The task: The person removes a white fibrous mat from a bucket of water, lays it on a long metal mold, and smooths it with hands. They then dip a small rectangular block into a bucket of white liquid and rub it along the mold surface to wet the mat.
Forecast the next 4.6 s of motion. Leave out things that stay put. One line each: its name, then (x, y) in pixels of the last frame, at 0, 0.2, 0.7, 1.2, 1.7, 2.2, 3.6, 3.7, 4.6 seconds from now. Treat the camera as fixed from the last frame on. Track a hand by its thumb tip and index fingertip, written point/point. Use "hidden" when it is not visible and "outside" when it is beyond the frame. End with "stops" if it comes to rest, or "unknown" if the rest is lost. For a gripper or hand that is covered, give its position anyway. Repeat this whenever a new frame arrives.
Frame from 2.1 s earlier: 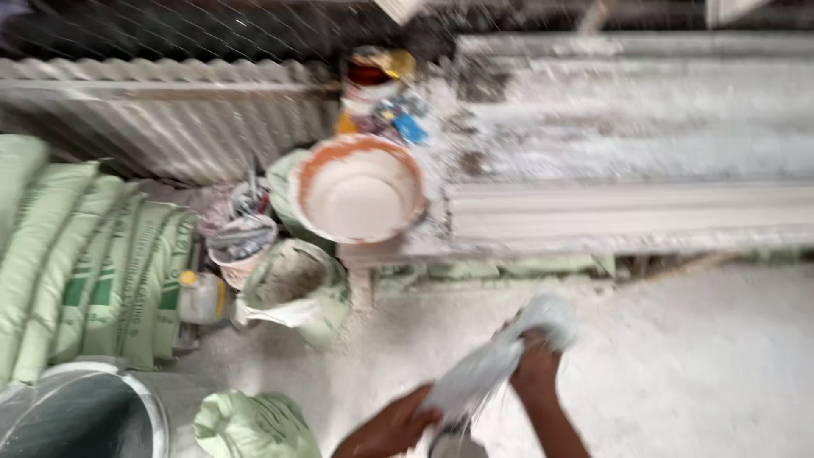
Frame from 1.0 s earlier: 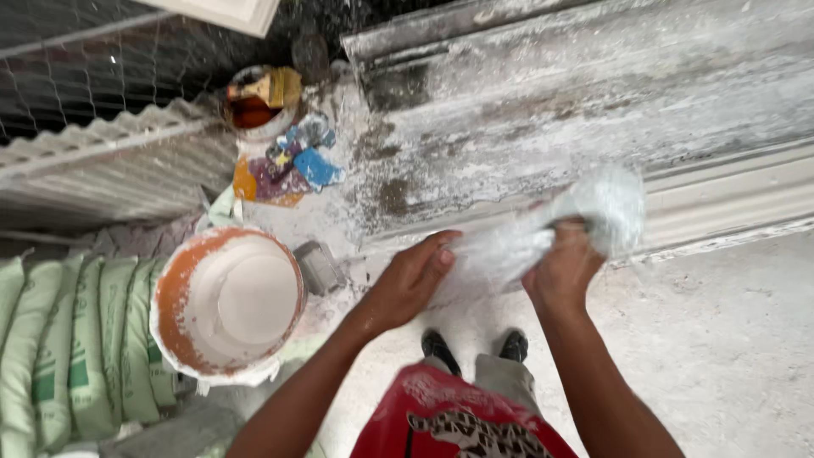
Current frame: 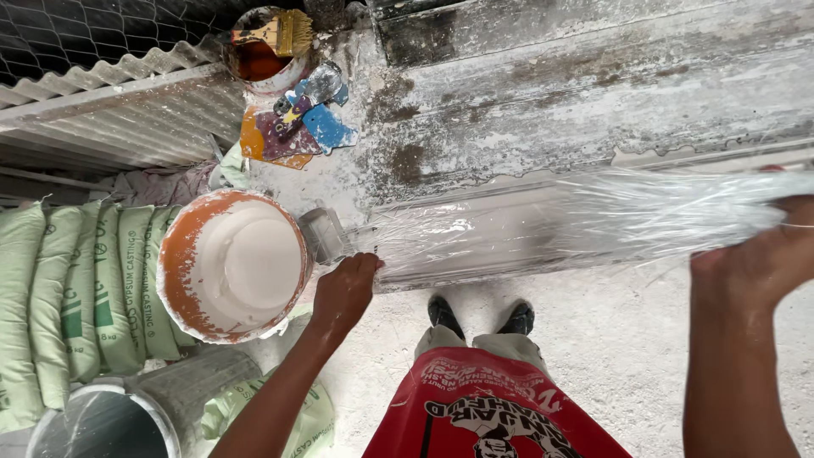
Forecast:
bundle of white fiber strands: (712, 210) (708, 220) (607, 195) (611, 227) (676, 199) (739, 170) outside outside outside
left hand: (370, 270)/(371, 268) (363, 269)/(353, 271) (420, 265)/(425, 260) (473, 274)/(479, 264) (540, 261)/(534, 259) (513, 249)/(491, 236) (590, 241)/(585, 243) (580, 236)/(558, 230) (709, 241)/(716, 236)
right hand: (781, 188)/(770, 174) (760, 199)/(754, 185) (611, 186)/(618, 166) (644, 229)/(657, 216) (730, 195)/(692, 200) (788, 176)/(734, 162) outside outside outside

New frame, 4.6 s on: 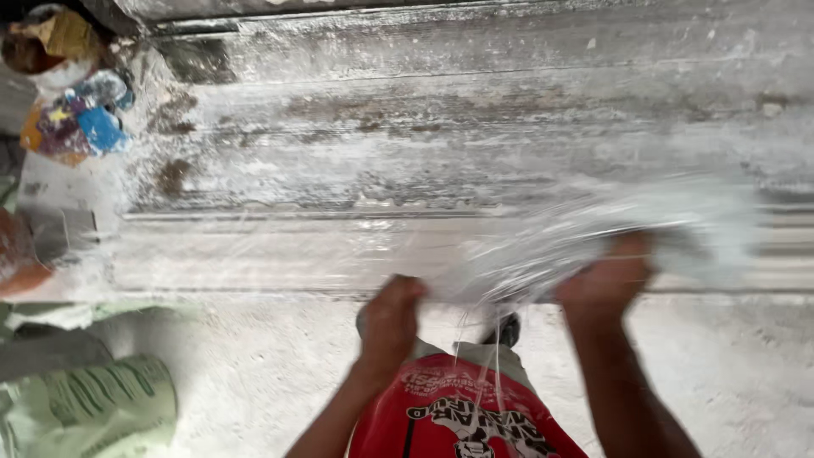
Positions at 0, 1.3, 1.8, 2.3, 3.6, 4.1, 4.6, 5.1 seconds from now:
bundle of white fiber strands: (610, 229) outside outside outside outside outside outside outside
left hand: (414, 289)/(421, 285) (452, 276)/(434, 256) (507, 270)/(503, 266) (553, 274)/(554, 271) (697, 288)/(674, 258) (746, 285)/(722, 270) (752, 287)/(726, 266) (799, 278)/(770, 272)
right hand: (636, 231)/(624, 228) outside outside outside outside outside outside outside

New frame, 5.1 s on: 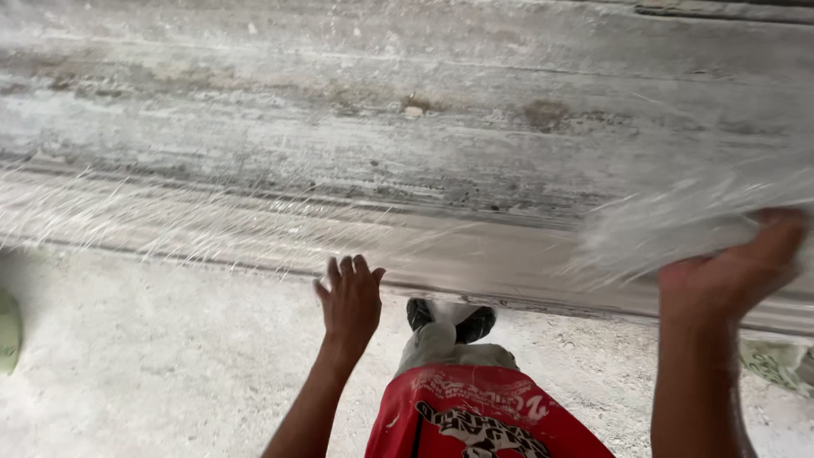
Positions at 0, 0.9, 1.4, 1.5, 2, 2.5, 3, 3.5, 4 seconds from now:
bundle of white fiber strands: (712, 216) (797, 278) outside outside outside outside outside outside outside
left hand: (386, 267)/(374, 259) (491, 293)/(490, 295) (554, 296)/(549, 297) (514, 282)/(514, 270) (572, 291)/(564, 290) (612, 302)/(611, 302) (679, 319)/(673, 321) (755, 339)/(746, 336) outside/(806, 335)
right hand: (739, 231)/(713, 229) (808, 282)/(778, 274) (788, 277)/(804, 252) outside outside outside outside outside outside

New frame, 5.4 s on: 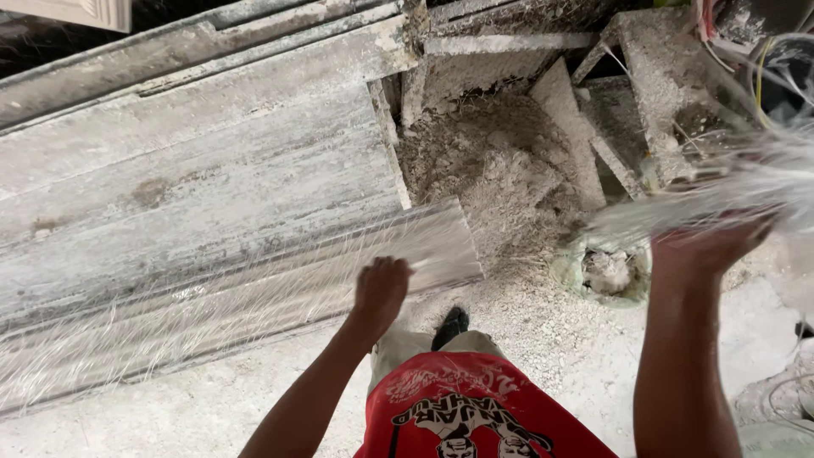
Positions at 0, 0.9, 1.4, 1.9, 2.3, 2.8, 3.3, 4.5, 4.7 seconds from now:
bundle of white fiber strands: (738, 191) (686, 215) (514, 205) (480, 141) (461, 199) (294, 249) (111, 254) outside outside
left hand: (414, 266)/(398, 259) (395, 265)/(388, 270) (288, 290)/(280, 286) (253, 312)/(255, 316) (184, 322)/(178, 326) (55, 363)/(52, 366) outside outside outside
right hand: (763, 205)/(735, 178) (693, 222)/(662, 200) (503, 207)/(475, 199) (503, 125)/(476, 122) (489, 171)/(468, 175) (295, 225)/(287, 221) (102, 240)/(91, 234) outside outside

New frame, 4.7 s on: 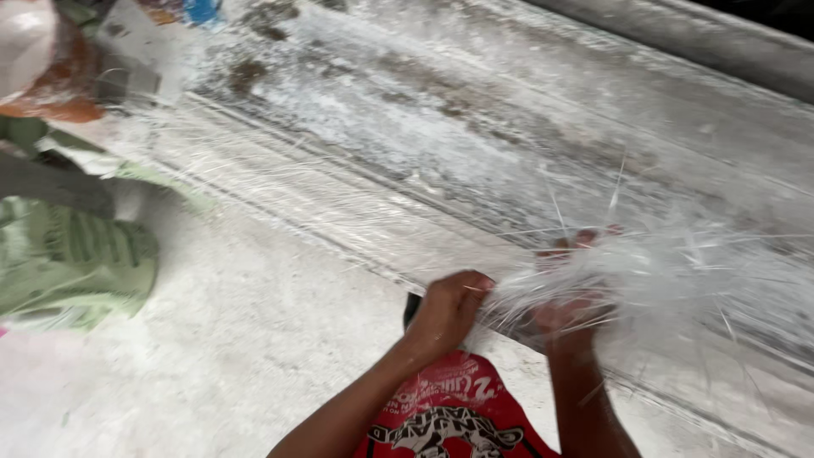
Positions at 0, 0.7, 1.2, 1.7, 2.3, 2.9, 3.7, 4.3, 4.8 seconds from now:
bundle of white fiber strands: (617, 270) (538, 171) (450, 177) (350, 109) (85, 85) outside hidden hidden hidden
left hand: (475, 283)/(480, 279) (271, 177)/(264, 180) (252, 183)/(266, 185) (161, 142)/(161, 101) outside outside outside (146, 191)/(154, 174) (159, 108)/(171, 110)
right hand: (623, 267)/(607, 242) (524, 177)/(513, 158) (449, 174)/(450, 146) (333, 118)/(342, 96) (98, 165)/(87, 155) outside outside (215, 232)/(216, 245) (279, 212)/(278, 209)

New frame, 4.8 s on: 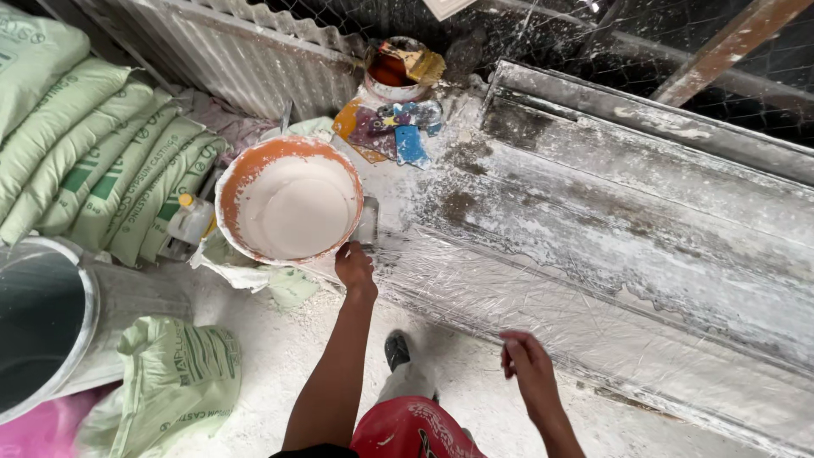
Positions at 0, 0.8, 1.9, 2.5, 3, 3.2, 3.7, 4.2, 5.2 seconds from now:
small rectangular metal scoop: (368, 219) (372, 164) (312, 188) (285, 189) (305, 219) (313, 221) (316, 186) (409, 231) (428, 246)
left hand: (353, 239)/(355, 238) (372, 287)/(370, 279) (307, 199)/(294, 189) (299, 204)/(268, 183) (308, 242)/(295, 223) (300, 230)/(302, 226) (290, 201)/(298, 194) (381, 235)/(382, 229) (408, 240)/(410, 228)
right hand: (509, 340)/(499, 335) (389, 172)/(395, 172) (395, 241)/(395, 234) (448, 276)/(452, 265) (433, 271)/(437, 251) (438, 270)/(438, 253) (508, 303)/(503, 285) (562, 358)/(558, 344) (557, 388)/(555, 374)

